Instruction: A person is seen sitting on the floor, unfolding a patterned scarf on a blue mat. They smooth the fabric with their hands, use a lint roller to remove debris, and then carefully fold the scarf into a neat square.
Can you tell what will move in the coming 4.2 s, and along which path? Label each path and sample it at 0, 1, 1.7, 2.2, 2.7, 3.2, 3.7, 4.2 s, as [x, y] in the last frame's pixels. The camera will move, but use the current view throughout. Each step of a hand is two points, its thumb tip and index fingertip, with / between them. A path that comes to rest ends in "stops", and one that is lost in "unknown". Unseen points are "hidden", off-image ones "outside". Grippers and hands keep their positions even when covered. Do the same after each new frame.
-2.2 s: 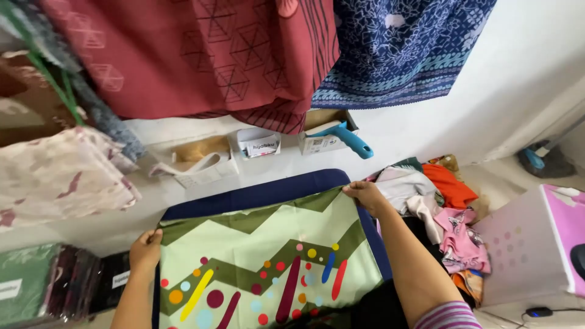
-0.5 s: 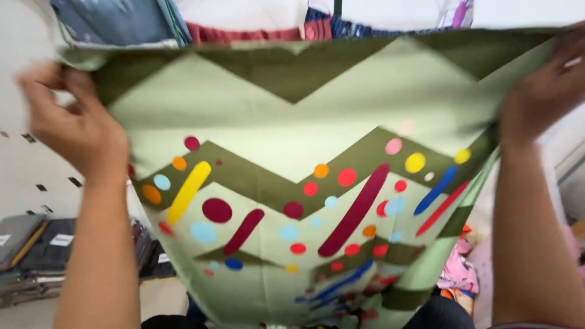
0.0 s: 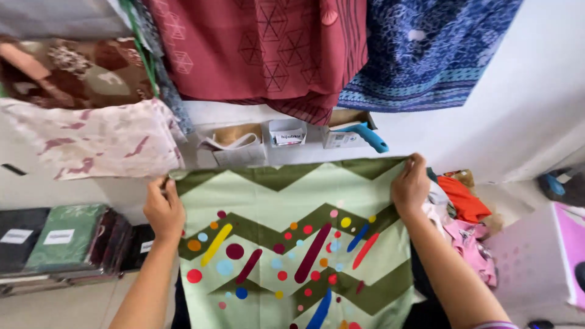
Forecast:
green patterned scarf: [292, 247] [288, 239] [282, 267] [282, 272] [282, 275] [283, 271] stops
left hand: [169, 181]/[164, 181] [203, 191]/[195, 195] [203, 296]/[189, 309] [191, 304]/[186, 311] [188, 309]/[180, 317] [184, 308]/[179, 314] [184, 308]/[180, 315] [188, 304]/[179, 311]
right hand: [412, 161]/[413, 157] [351, 175]/[356, 172] [371, 269]/[395, 283] [376, 276]/[384, 276] [359, 282]/[380, 289] [400, 276]/[404, 279] [393, 281]/[397, 290] [389, 282]/[398, 284]

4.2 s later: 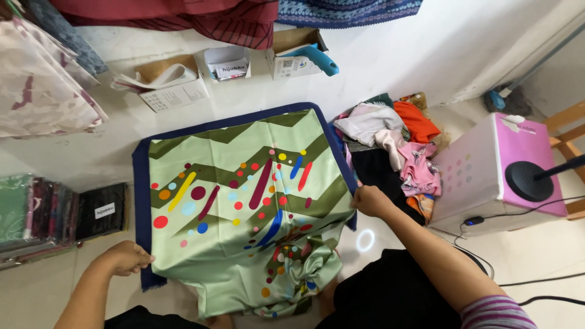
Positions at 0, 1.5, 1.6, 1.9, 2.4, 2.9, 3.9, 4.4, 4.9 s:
green patterned scarf: [249, 210] [242, 199] stops
blue lint roller: [312, 54] [198, 214] [191, 220] [266, 180] [287, 171] [240, 180] [197, 163] [248, 155] [243, 158]
left hand: [157, 256]/[149, 264] [165, 242]/[157, 205] [165, 244]/[156, 207] [160, 250]/[152, 210] [161, 214]/[154, 196] [171, 194]/[162, 180] [171, 195]/[155, 181] stops
right hand: [351, 205]/[359, 205] [229, 200]/[199, 208] [226, 205]/[189, 213] [300, 172]/[268, 174] [308, 161]/[286, 162] [269, 168]/[241, 170] [225, 167]/[198, 156] [273, 165]/[251, 149] [265, 176]/[248, 155]

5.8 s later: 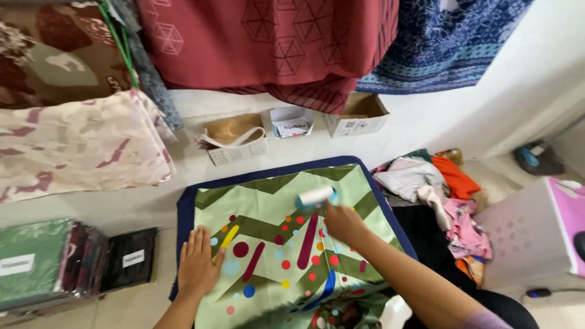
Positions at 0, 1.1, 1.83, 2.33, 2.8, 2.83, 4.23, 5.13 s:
green patterned scarf: [294, 251] [294, 251] [294, 251] [310, 270] [310, 271] [311, 273] [297, 239] [294, 239]
blue lint roller: [319, 201] [355, 170] [373, 118] stops
left hand: [224, 248]/[206, 228] [223, 250]/[206, 229] [212, 251]/[199, 233] outside outside outside [185, 190]/[181, 192] [198, 210]/[186, 215]
right hand: [331, 219]/[327, 200] [382, 175]/[372, 165] [414, 140]/[407, 142] [421, 286]/[417, 287] [410, 283]/[409, 281] [411, 283]/[410, 282] [374, 159]/[376, 164] [373, 174]/[378, 173]

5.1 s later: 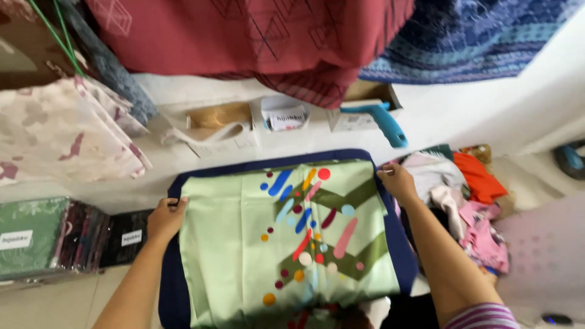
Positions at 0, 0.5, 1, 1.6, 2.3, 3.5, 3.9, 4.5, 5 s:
green patterned scarf: [283, 239] [283, 250] [286, 250] [277, 251] [278, 248] [283, 250] [280, 247] [286, 253] [286, 251]
left hand: [185, 201]/[176, 204] [196, 304]/[179, 321] [173, 300]/[170, 302] [178, 301]/[162, 302] [169, 297]/[167, 307] [188, 300]/[171, 306] [172, 300]/[169, 295] [165, 282]/[166, 285] [177, 260]/[170, 256]
right hand: [378, 173]/[384, 172] [392, 274]/[399, 276] [391, 275]/[393, 271] [375, 276]/[375, 271] [385, 282]/[384, 284] [393, 274]/[406, 265] [400, 279]/[409, 266] [412, 257]/[419, 252] [393, 235]/[392, 227]

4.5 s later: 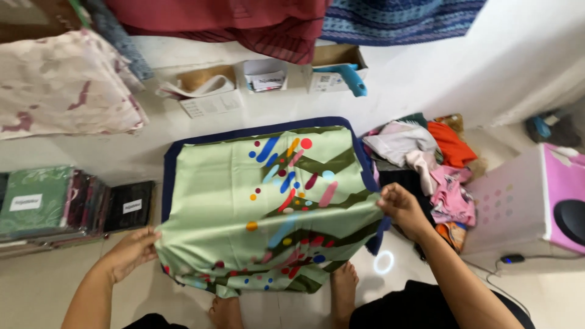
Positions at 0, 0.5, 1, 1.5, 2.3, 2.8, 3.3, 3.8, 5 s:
green patterned scarf: [270, 208] [272, 211] [268, 207] [269, 203] [270, 204] [275, 205] [276, 205] [278, 202] [276, 196]
left hand: [161, 232]/[162, 236] [172, 218]/[165, 216] [174, 250]/[166, 240] [125, 215]/[131, 208] [161, 222]/[168, 196] [172, 242]/[180, 233] [190, 179]/[177, 188] [182, 178]/[175, 188] [179, 147]/[171, 144]
right hand: [377, 202]/[383, 198] [365, 190]/[365, 184] [368, 226]/[371, 214] [394, 163]/[388, 156] [367, 183]/[353, 160] [375, 217]/[360, 201] [345, 158]/[350, 157] [341, 157]/[348, 154] [342, 134]/[341, 122]

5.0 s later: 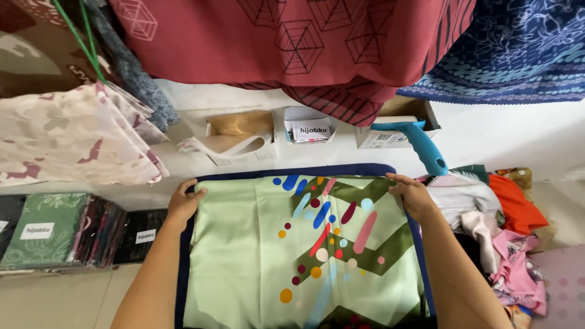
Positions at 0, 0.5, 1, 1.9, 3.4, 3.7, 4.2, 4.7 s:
blue lint roller: [411, 135] [411, 135] [411, 135] [411, 135] [307, 280] [407, 269] [257, 253] [412, 230]
left hand: [202, 187]/[194, 181] [201, 189]/[201, 181] [203, 193]/[203, 178] [233, 217]/[226, 196] [208, 323]/[206, 253] [209, 320]/[208, 251] [223, 247]/[218, 227] [225, 248]/[220, 227]
right hand: [389, 190]/[389, 174] [391, 182]/[385, 168] [384, 191]/[385, 165] [440, 175]/[437, 170] [335, 276]/[319, 274] [435, 267]/[413, 259] [282, 244]/[264, 242] [435, 226]/[414, 219]

